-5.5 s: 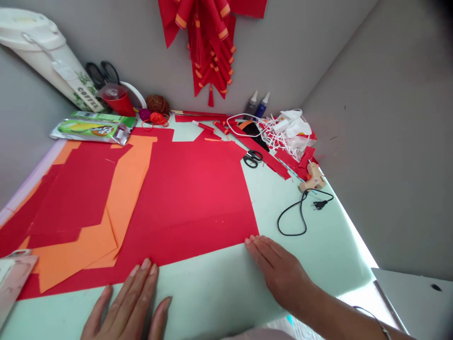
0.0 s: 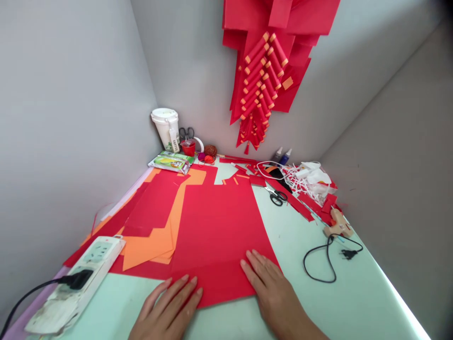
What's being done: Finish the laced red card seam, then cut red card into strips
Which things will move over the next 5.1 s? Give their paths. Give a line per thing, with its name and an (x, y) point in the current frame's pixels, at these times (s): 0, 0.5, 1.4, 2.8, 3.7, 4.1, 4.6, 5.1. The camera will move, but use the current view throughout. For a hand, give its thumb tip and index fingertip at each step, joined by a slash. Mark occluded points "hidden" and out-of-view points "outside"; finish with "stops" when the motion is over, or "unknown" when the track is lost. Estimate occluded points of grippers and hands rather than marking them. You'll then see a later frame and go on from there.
large red card sheet: (221, 238) (227, 230) (227, 231) (228, 229) (229, 232) (228, 231) (226, 233) (224, 234)
left hand: (189, 320)/(205, 295) (202, 300)/(214, 289) (210, 327)/(216, 289) outside/(250, 299) outside/(197, 300) (188, 339)/(197, 300) (187, 338)/(195, 302) unknown
right hand: (266, 285)/(240, 265) (240, 306)/(229, 284) (262, 317)/(250, 296) (273, 311)/(264, 290) (274, 317)/(264, 295) (268, 314)/(259, 296) (209, 329)/(201, 308) (250, 310)/(240, 294)

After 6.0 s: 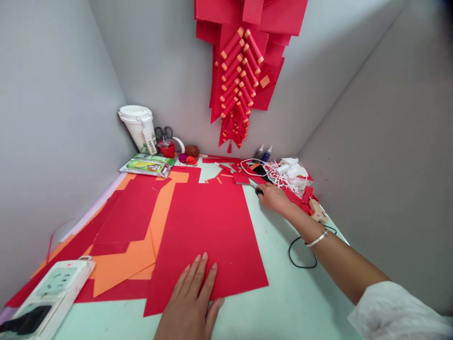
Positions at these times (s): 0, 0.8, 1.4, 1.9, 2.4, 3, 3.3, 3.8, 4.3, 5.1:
black-handled scissors: (257, 188) (269, 183) (236, 279) (254, 279) (299, 288) (293, 285) (288, 290) stops
left hand: (219, 296)/(217, 266) (215, 296)/(215, 268) (244, 308)/(245, 305) (263, 313)/(266, 324) (252, 316)/(256, 301) (232, 293)/(233, 264) (234, 293)/(235, 266) (239, 309)/(250, 285) outside/(255, 284) (252, 338)/(255, 283)
right hand: (258, 195)/(259, 190) (266, 188)/(265, 185) (254, 294)/(242, 271) (286, 319)/(280, 307) (300, 295)/(291, 292) (299, 289)/(293, 297) (297, 299)/(291, 302) (302, 324)/(294, 294) (305, 320)/(289, 295) (307, 323)/(290, 297)

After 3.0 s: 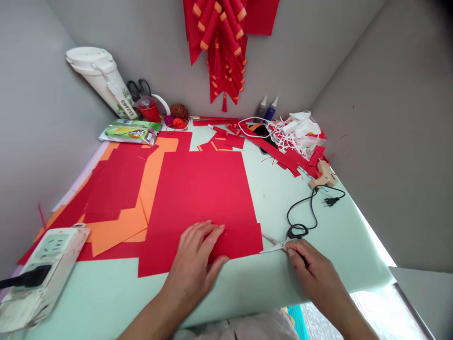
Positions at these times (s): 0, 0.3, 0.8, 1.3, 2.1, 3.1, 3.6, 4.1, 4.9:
large red card sheet: (202, 206) (201, 207) (199, 207) (200, 206) (200, 204) (202, 204) (203, 205) (203, 203) (212, 203)
black-handled scissors: (285, 245) (279, 249) (278, 250) (277, 249) (277, 249) (270, 254) (267, 261) (260, 259) (264, 257)
left hand: (222, 253)/(223, 229) (223, 253)/(225, 230) (229, 265)/(241, 245) (240, 289)/(245, 245) (240, 288)/(245, 244) (240, 289)/(244, 245) (240, 290)/(244, 245) (243, 297)/(243, 244) (241, 296)/(239, 239)
right hand: (290, 248)/(284, 254) (287, 257)/(281, 259) (290, 274)/(285, 251) (294, 272)/(280, 252) (295, 275)/(280, 254) (288, 279)/(272, 258) (286, 282)/(270, 261) (278, 284)/(262, 263) (281, 277)/(263, 257)

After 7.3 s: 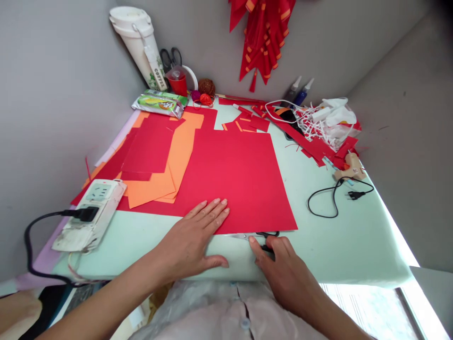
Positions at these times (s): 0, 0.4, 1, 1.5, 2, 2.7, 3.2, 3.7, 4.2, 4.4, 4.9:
large red card sheet: hidden (236, 179) (233, 178) (235, 182) (233, 181) (230, 185) (228, 187) (232, 186) stops
black-handled scissors: (252, 237) (244, 239) (232, 242) (222, 243) (220, 241) (213, 249) (208, 257) (259, 221) (266, 165) (264, 157) (266, 152)
red card strip: hidden hidden hidden hidden hidden hidden hidden (222, 227) (233, 222) (203, 226) (221, 162)
right hand: (271, 262)/(253, 242) (262, 261)/(245, 243) (245, 264)/(233, 246) (235, 264)/(222, 247) (224, 270)/(210, 255) (212, 270)/(208, 266) (206, 288)/(193, 273) (292, 235)/(271, 222) (287, 164)/(279, 160) (283, 157)/(277, 150) (294, 167)/(282, 152)

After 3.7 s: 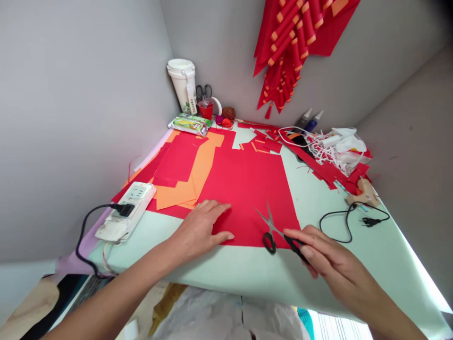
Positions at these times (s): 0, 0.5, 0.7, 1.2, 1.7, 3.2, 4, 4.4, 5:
black-handled scissors: (273, 230) (281, 180) (278, 173) (281, 168) (271, 180) (257, 181) (249, 194) (245, 198) (245, 198)
red card strip: (237, 233) (247, 230) (223, 227) (244, 173) (237, 169) (221, 156) (206, 153) (203, 151) (196, 146)
left hand: (234, 234)/(232, 207) (239, 235)/(233, 224) (228, 229)/(226, 227) (257, 188)/(258, 179) (250, 174)/(253, 169) (230, 157)/(227, 153) (210, 151)/(212, 146) (207, 150)/(209, 145) (203, 147)/(203, 142)
right hand: (305, 246)/(284, 232) (300, 181)/(292, 176) (296, 174)/(290, 168) (307, 183)/(296, 169) (271, 178)/(260, 175) (267, 189)/(250, 182) (252, 207)/(243, 193) (250, 212)/(241, 197) (252, 212)/(242, 195)

